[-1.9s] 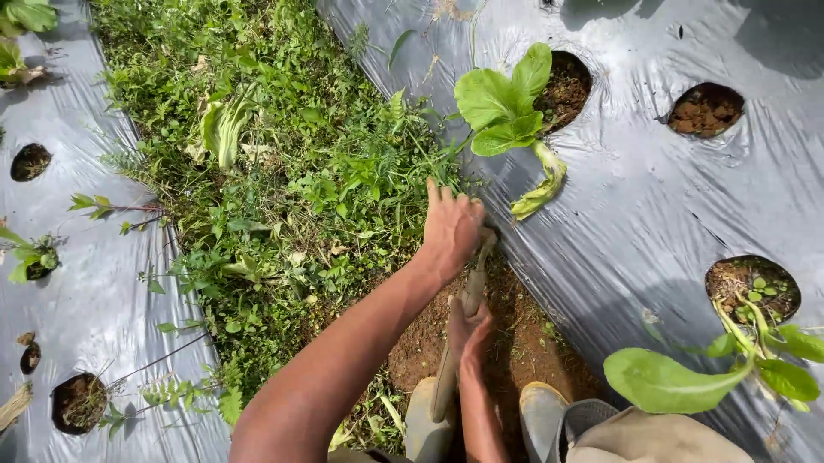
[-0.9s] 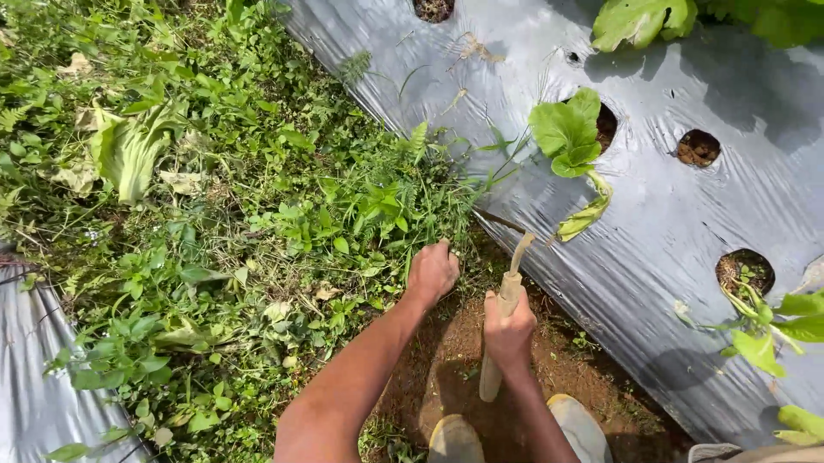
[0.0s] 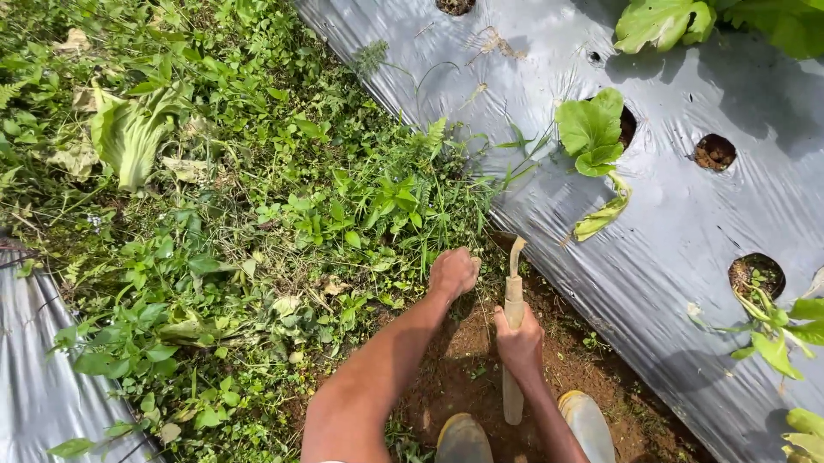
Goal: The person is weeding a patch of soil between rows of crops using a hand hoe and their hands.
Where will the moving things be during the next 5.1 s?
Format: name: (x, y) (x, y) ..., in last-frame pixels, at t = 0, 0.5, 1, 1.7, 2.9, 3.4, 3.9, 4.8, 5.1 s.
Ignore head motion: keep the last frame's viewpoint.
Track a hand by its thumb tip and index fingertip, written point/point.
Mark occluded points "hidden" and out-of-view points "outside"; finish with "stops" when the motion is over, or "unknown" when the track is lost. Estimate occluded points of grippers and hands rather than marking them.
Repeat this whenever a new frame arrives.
hand hoe with wooden handle: (514, 301) (517, 316) (516, 315) (529, 303) (542, 334) (537, 331) (533, 334) (540, 329) (524, 336)
left hand: (468, 259)/(471, 264) (471, 258)/(472, 262) (466, 262)/(466, 271) (464, 268)/(472, 271) (469, 284)/(468, 289) (481, 292)/(477, 272) (461, 298)/(479, 284) (471, 299)/(479, 284) (481, 309)/(477, 285)
right hand: (499, 309)/(502, 315) (499, 320)/(500, 330) (499, 319)/(503, 329) (513, 312)/(514, 326) (518, 340)/(518, 352) (524, 347)/(528, 354) (521, 349)/(528, 347) (522, 342)/(527, 349) (510, 346)/(517, 350)

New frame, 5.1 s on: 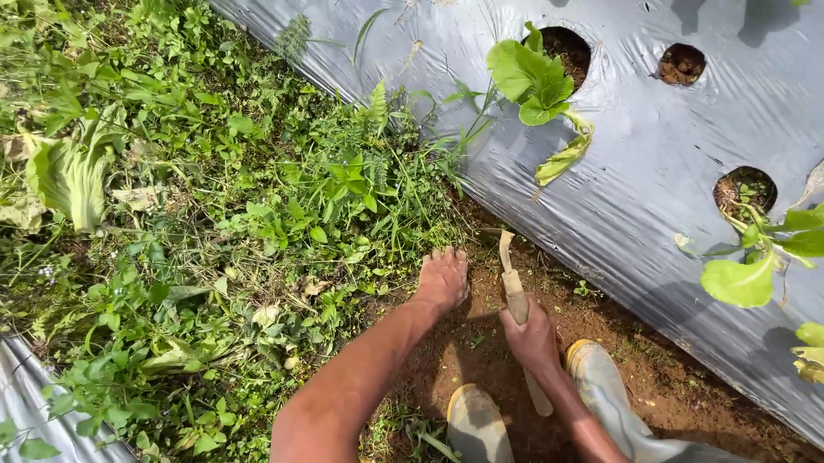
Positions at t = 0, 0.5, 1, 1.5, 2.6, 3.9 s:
hand hoe with wooden handle: (515, 296) (525, 299) (519, 299) (519, 287) (505, 286) (490, 247)
left hand: (466, 278)/(459, 254) (470, 280)/(462, 253) (480, 266)/(469, 249) (469, 242)/(466, 235) (438, 219)/(422, 222) (449, 227)/(418, 222)
right hand: (501, 308)/(510, 311) (509, 316)/(519, 317) (506, 316)/(514, 317) (501, 296)/(501, 309) (489, 298)/(492, 306) (479, 264)/(481, 272)

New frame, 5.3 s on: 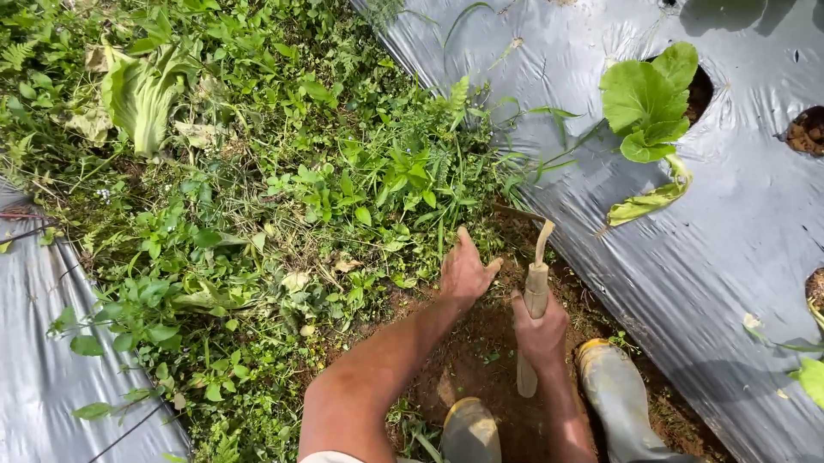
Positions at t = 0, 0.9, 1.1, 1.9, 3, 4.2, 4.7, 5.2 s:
hand hoe with wooden handle: (537, 288) (531, 288) (521, 274) (547, 281) (524, 301) (515, 293) (518, 272) (512, 269)
left hand: (499, 259)/(472, 238) (472, 241)/(482, 249) (481, 252)/(480, 257) (474, 260)/(474, 264) (471, 269)/(472, 270) (447, 282)/(447, 255) (494, 255)/(480, 255) (487, 280)/(477, 275)
right hand: (515, 296)/(521, 311) (513, 300)/(517, 312) (507, 291)/(508, 300) (522, 287)/(522, 300) (510, 307)/(517, 305) (494, 299)/(494, 306) (503, 297)/(518, 296) (502, 294)/(518, 284)

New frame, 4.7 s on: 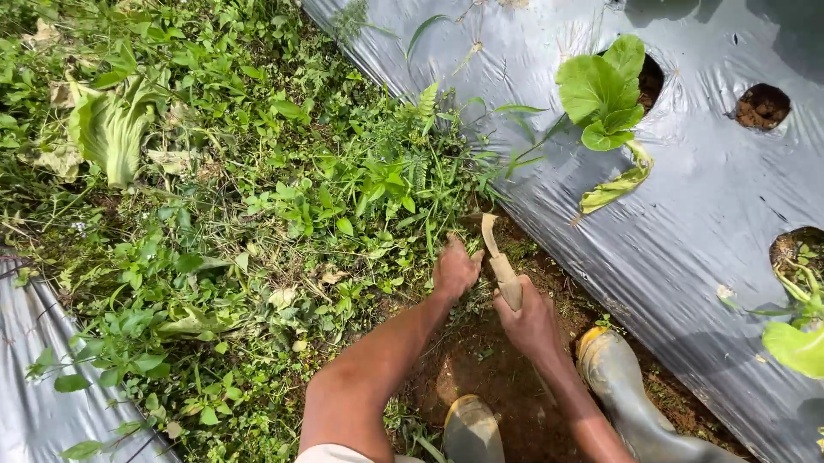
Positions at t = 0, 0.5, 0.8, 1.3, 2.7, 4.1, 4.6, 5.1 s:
hand hoe with wooden handle: (506, 278) (500, 275) (509, 281) (530, 293) (515, 284) (541, 284) (524, 275) (520, 276)
left hand: (482, 263)/(468, 264) (478, 288)/(468, 284) (478, 292)/(470, 287) (479, 289)/(472, 287) (475, 298)/(471, 296) (493, 260)/(472, 251) (495, 259)/(483, 256) (467, 272)/(459, 270)
right hand: (493, 304)/(508, 301) (492, 301)/(507, 289) (501, 305)/(513, 298) (512, 313)/(520, 312) (509, 302)/(517, 301) (524, 301)/(534, 310) (511, 294)/(525, 298) (517, 297)/(526, 296)

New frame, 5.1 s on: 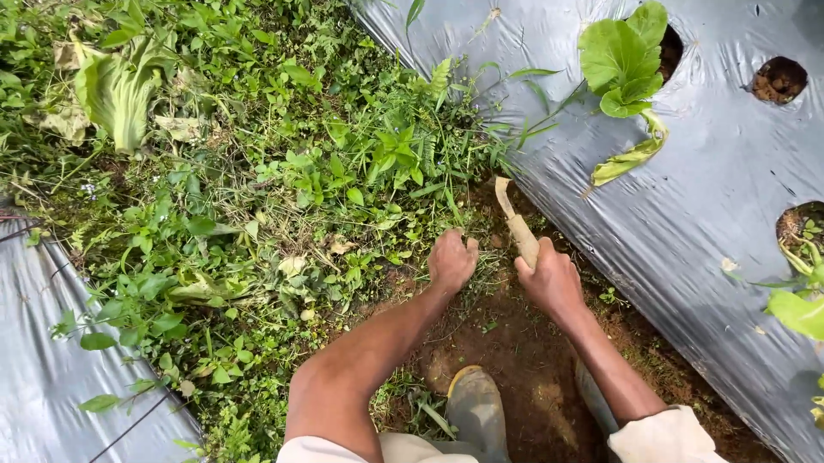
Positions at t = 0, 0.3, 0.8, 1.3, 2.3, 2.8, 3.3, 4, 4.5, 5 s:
hand hoe with wooden handle: (524, 240) (520, 228) (529, 225) (522, 224) (546, 322) (558, 317) (566, 299) (619, 273) (571, 277) (567, 278)
left hand: (471, 237)/(462, 236) (471, 240)/(463, 236) (478, 245)/(469, 240) (474, 244)/(465, 240) (491, 240)/(466, 204) (530, 252)/(524, 225) (498, 253)/(491, 225) (520, 230)/(522, 219) (522, 262)/(503, 237) (479, 261)/(468, 238)
right hand: (520, 261)/(529, 261) (516, 255)/(524, 253) (517, 250)/(526, 249) (513, 254)/(520, 255) (530, 335)/(534, 345) (539, 326)/(540, 333) (542, 310)/(544, 320) (582, 289)/(585, 302) (544, 297)/(547, 305) (539, 302)/(542, 302)

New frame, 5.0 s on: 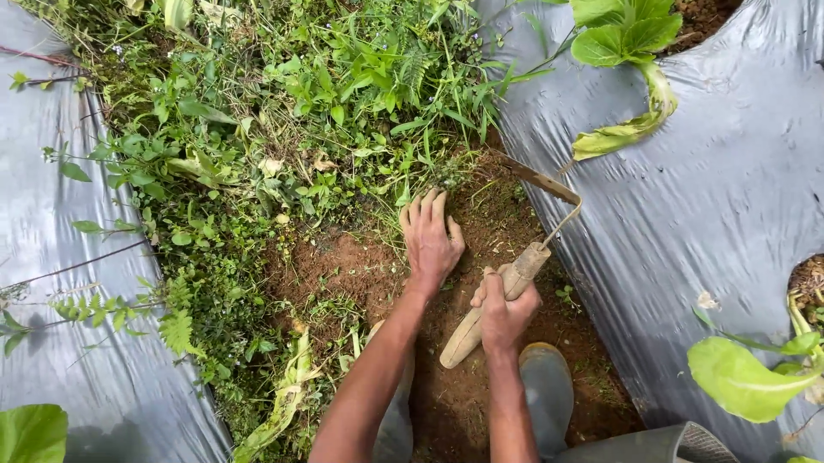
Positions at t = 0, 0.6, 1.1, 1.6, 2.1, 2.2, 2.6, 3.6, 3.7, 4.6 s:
hand hoe with wooden handle: (527, 266) (570, 261) (546, 254) (542, 257) (502, 263) (500, 268) (477, 288) (467, 241) (475, 226) (460, 221)
left hand: (451, 223)/(448, 195) (502, 198)/(505, 185) (486, 196)/(479, 172) (493, 203)/(497, 190) (482, 252)/(476, 224) (470, 256)/(474, 232) (421, 249)/(433, 245) (381, 232)/(385, 241) (382, 233)/(389, 239) (390, 221)/(398, 210)
right hand: (489, 281)/(489, 282) (532, 264)/(528, 270) (511, 265)/(508, 272) (509, 267)/(509, 270) (483, 277)/(484, 281) (477, 280)/(479, 282) (457, 283)/(463, 292) (443, 239)/(450, 247) (454, 228)/(456, 234) (434, 215)/(443, 223)

